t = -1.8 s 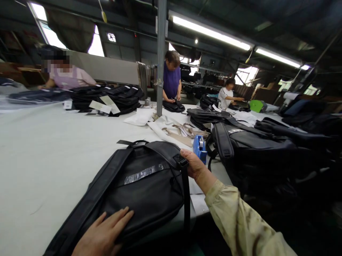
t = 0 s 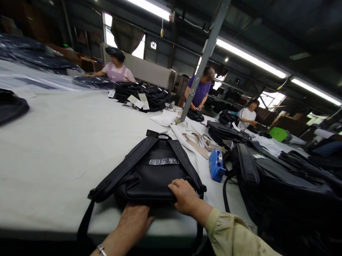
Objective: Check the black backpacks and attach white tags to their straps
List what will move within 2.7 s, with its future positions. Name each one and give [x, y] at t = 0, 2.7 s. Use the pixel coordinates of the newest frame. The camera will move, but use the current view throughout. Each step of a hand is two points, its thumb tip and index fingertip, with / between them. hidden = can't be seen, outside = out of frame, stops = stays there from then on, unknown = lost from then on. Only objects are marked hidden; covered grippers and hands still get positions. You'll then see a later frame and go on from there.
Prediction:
black backpack: [155, 174] [163, 156]
right hand: [172, 204]/[167, 190] [173, 147]/[172, 148]

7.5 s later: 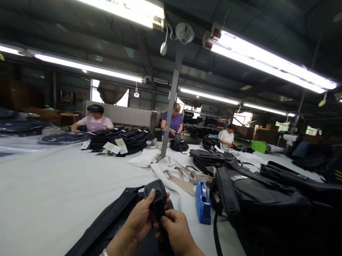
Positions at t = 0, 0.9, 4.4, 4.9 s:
black backpack: [123, 231] [137, 240] hidden hidden
white paper strip tag with brown back: hidden hidden [181, 192] [177, 224]
left hand: [158, 190]/[167, 194] [159, 174]/[163, 177] unknown
right hand: [158, 213]/[158, 218] [161, 216]/[152, 213] [192, 202]/[188, 200] [188, 234]/[187, 234]

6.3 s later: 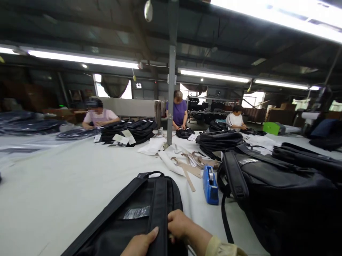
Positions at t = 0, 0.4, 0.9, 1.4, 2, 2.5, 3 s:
black backpack: [136, 220] [125, 232] [123, 238] [122, 236] [125, 235] [121, 240] hidden
white paper strip tag with brown back: hidden hidden [146, 234] [155, 235] [145, 238] [145, 237] hidden
right hand: [165, 231]/[162, 235] [156, 229]/[157, 226] [158, 225]/[157, 224] [173, 226]/[171, 226] [163, 223]/[160, 220] [148, 221]/[150, 218] [144, 244]/[148, 240]

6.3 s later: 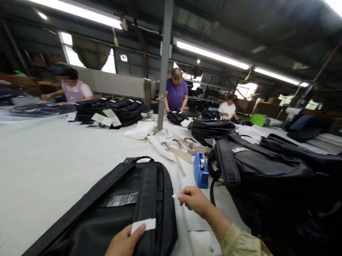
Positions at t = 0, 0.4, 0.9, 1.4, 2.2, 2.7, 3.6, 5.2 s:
black backpack: hidden [104, 228] [107, 227] [114, 220] [108, 232] [122, 219] [144, 207] [126, 205]
white paper strip tag with brown back: hidden [140, 229] [140, 228] [140, 225] [142, 226] [143, 221] [167, 203] [165, 206]
piece of clear tape: [175, 196] [147, 227] [144, 226] hidden hidden hidden hidden hidden
right hand: [181, 198]/[179, 202] [150, 226]/[151, 227] [149, 226]/[152, 229] [165, 215]/[162, 218] [150, 220]/[156, 228] unknown

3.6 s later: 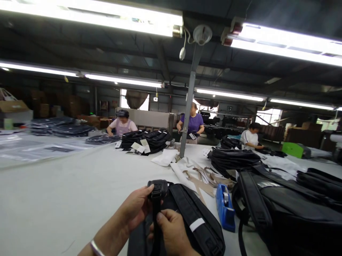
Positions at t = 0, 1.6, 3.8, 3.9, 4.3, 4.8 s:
black backpack: [179, 224] [167, 217] hidden hidden [178, 234] [173, 236]
white paper strip tag with brown back: hidden hidden [176, 207] [179, 246] [164, 251] [146, 251]
left hand: [157, 188]/[159, 190] [152, 171]/[156, 174] unknown
right hand: [155, 213]/[153, 222] [143, 204]/[146, 194] [195, 209]/[196, 214] [200, 238]/[200, 243] [177, 246]/[175, 254] [165, 247]/[165, 248]

